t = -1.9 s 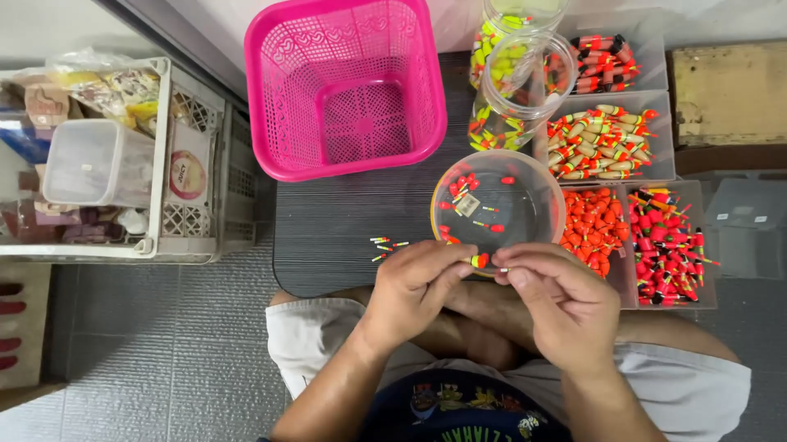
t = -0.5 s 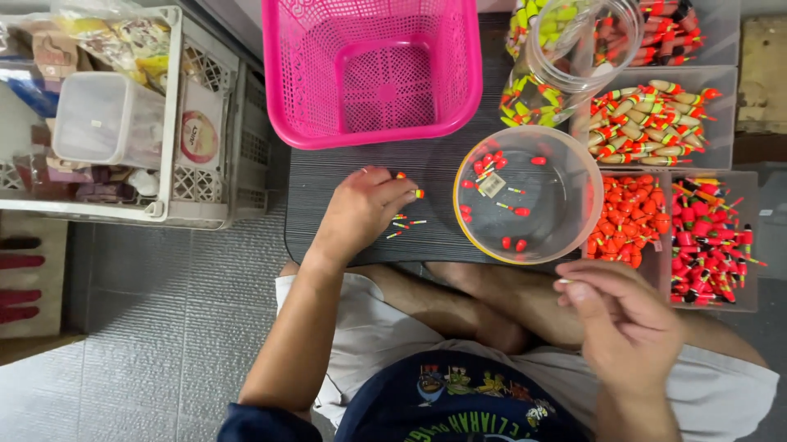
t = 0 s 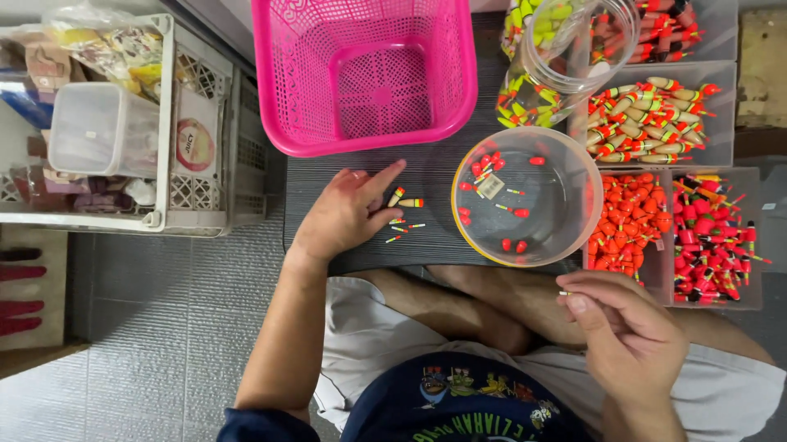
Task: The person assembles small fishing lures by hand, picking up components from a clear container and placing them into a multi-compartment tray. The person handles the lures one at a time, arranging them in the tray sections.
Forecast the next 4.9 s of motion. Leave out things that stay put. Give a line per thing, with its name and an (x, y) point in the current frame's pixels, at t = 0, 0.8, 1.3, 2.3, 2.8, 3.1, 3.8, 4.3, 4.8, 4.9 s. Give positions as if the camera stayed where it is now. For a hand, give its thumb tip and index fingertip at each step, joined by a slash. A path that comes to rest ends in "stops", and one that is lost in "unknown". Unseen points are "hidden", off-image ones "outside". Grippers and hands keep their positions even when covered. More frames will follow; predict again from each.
thin white float stem: (564, 293) (632, 274) (632, 250) (548, 239) (548, 248) (550, 246) (555, 239) (559, 235) hidden hidden
small red float body: hidden hidden hidden (538, 233) (539, 249) (545, 248) (534, 251) (545, 226) outside outside
left hand: (401, 216)/(403, 165) (497, 216)/(511, 214) (511, 208)/(514, 213) (533, 238)/(551, 205) (548, 248)/(566, 219) (555, 247)/(570, 226) (537, 261)/(538, 244) (386, 267)/(431, 165) (511, 273)/(515, 235) (513, 272)/(515, 240)
right hand: (573, 294)/(569, 290) (640, 279)/(641, 270) (645, 255)/(641, 245) (557, 236)/(548, 234) (556, 243)/(546, 246) (555, 240)/(542, 244) (545, 248)/(536, 246) (633, 194)/(538, 184) (777, 275)/outside (778, 282)/outside

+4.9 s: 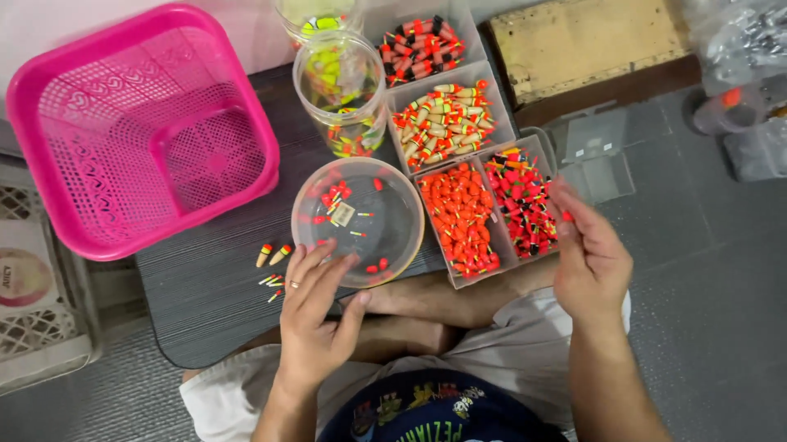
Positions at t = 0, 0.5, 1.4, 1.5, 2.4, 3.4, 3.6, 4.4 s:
tan wooden float with orange tip: hidden hidden (469, 144) (444, 190) hidden hidden hidden hidden
left hand: (364, 292)/(355, 261) (367, 292)/(361, 263) (366, 287)/(364, 268) (388, 290)/(379, 263) (361, 299)/(352, 274) (363, 285)/(361, 270) stops
right hand: (561, 222)/(559, 196) (551, 179)/(554, 161) (466, 158)/(468, 148) (442, 211)/(445, 184) (472, 130)/(470, 130) (461, 120)/(439, 111) (427, 106)/(417, 115) (453, 115)/(450, 116)

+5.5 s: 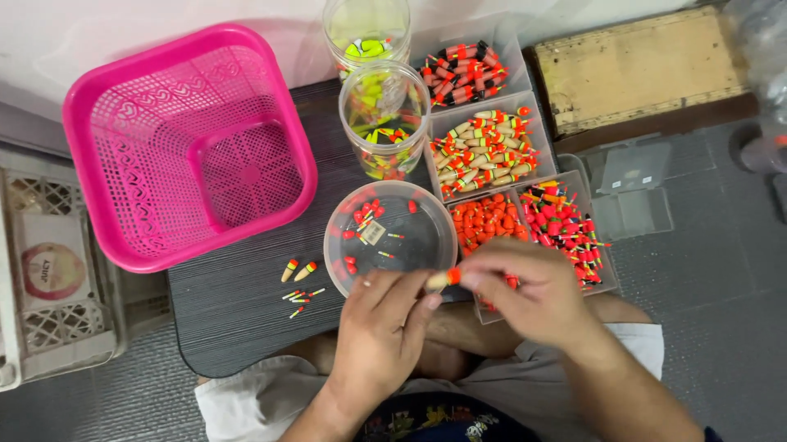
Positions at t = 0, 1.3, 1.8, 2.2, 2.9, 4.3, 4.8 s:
left hand: (436, 296)/(432, 274) (417, 315)/(419, 298) (415, 309)/(419, 295) stops
right hand: (465, 275)/(459, 274) (526, 127)/(522, 129) (530, 165)/(521, 148) (495, 155)/(504, 143) (503, 156)/(495, 145) (478, 174)/(477, 167) (495, 155)/(493, 130)

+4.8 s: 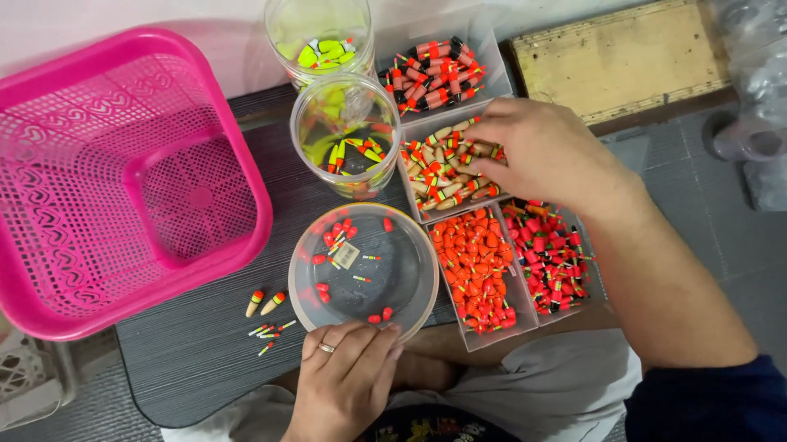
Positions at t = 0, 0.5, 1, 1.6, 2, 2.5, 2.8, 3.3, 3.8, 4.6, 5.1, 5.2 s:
tan wooden float with orange tip: hidden hidden hidden hidden hidden (469, 144) (446, 175) (407, 227) (367, 280) (226, 306) stops
thin white float stem: hidden hidden hidden hidden hidden hidden hidden (516, 297) (524, 303) (531, 329) (538, 333) (542, 333)
left hand: (397, 344)/(396, 329) (398, 343)/(395, 331) (396, 345)/(395, 333) (396, 342)/(393, 331) (400, 348)/(397, 328) (404, 343)/(389, 317) (426, 378)/(415, 358) (329, 370)/(337, 340) (341, 301)/(344, 310) (205, 312)/(211, 289) (389, 243)/(378, 237) (374, 234)/(383, 241)
right hand: (473, 165)/(470, 137) (502, 159)/(508, 153) (505, 132)/(496, 128) (475, 154)/(480, 155) (479, 162)/(476, 146) (493, 144)/(493, 151) (446, 360)/(448, 356) (525, 308)/(510, 308) (525, 309)/(519, 300) (537, 333)/(527, 320) (541, 338)/(542, 328) (546, 337)/(544, 327)

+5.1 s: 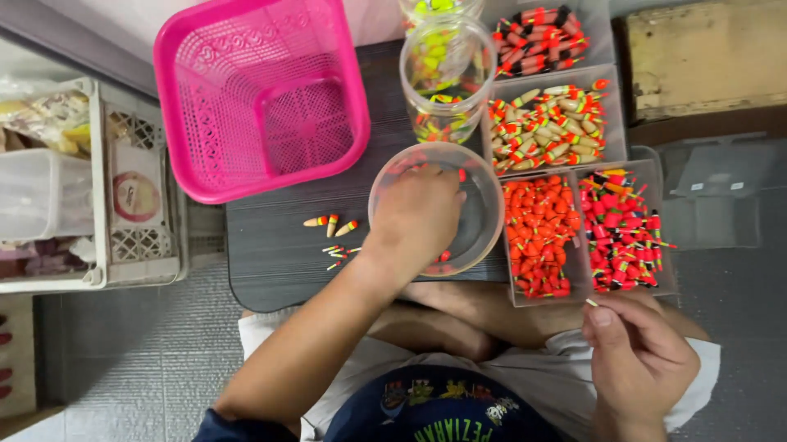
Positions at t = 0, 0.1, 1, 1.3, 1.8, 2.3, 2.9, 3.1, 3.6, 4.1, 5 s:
thin white float stem: (592, 302) (596, 303) (452, 248) (426, 245) (424, 262) (438, 263) (451, 264) (457, 264) hidden hidden hidden
small red float body: hidden hidden (428, 233) (418, 239) (416, 254) (418, 259) (435, 268) (441, 264) hidden hidden hidden
left hand: (461, 199)/(451, 193) (447, 191)/(454, 201) (416, 233)/(422, 225) (405, 239)/(411, 230) (411, 256)/(408, 243) (427, 267)/(415, 253) (274, 305)/(326, 199) (260, 301)/(321, 203) (440, 300)/(447, 290) (443, 293)/(452, 282) (451, 291)/(456, 278)
right hand: (594, 307)/(597, 298) (600, 307)/(600, 297) (464, 252)/(458, 248) (436, 249)/(431, 246) (433, 264)/(427, 263) (430, 253)/(420, 263) (484, 226)/(422, 216) (504, 222)/(427, 218) (616, 252)/(630, 218) (637, 139)/(628, 126) (629, 105)/(622, 105)

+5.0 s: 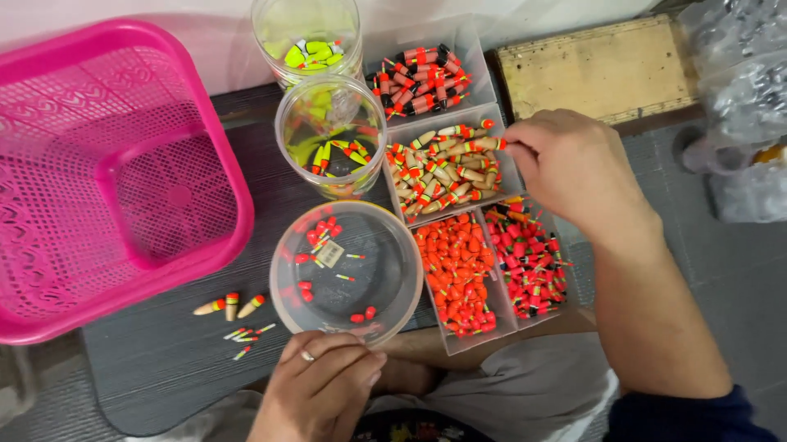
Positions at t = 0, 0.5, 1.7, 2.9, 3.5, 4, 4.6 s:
tan wooden float with orange tip: hidden hidden (397, 320) (202, 316) (190, 322) stops
thin white float stem: hidden hidden hidden (490, 321) (500, 342) (493, 352) (392, 325)
left hand: (379, 377)/(382, 358) (381, 366)/(383, 355) (400, 330)/(398, 310) (202, 326)/(196, 311) (181, 339)/(175, 325) (338, 247)/(332, 231) (375, 335)/(369, 315)
right hand: (515, 144)/(509, 143) (512, 144)/(493, 124) (449, 266)/(425, 277) (501, 322)/(501, 311) (513, 342)/(511, 333) (508, 355)/(506, 343) (406, 318)/(397, 312)

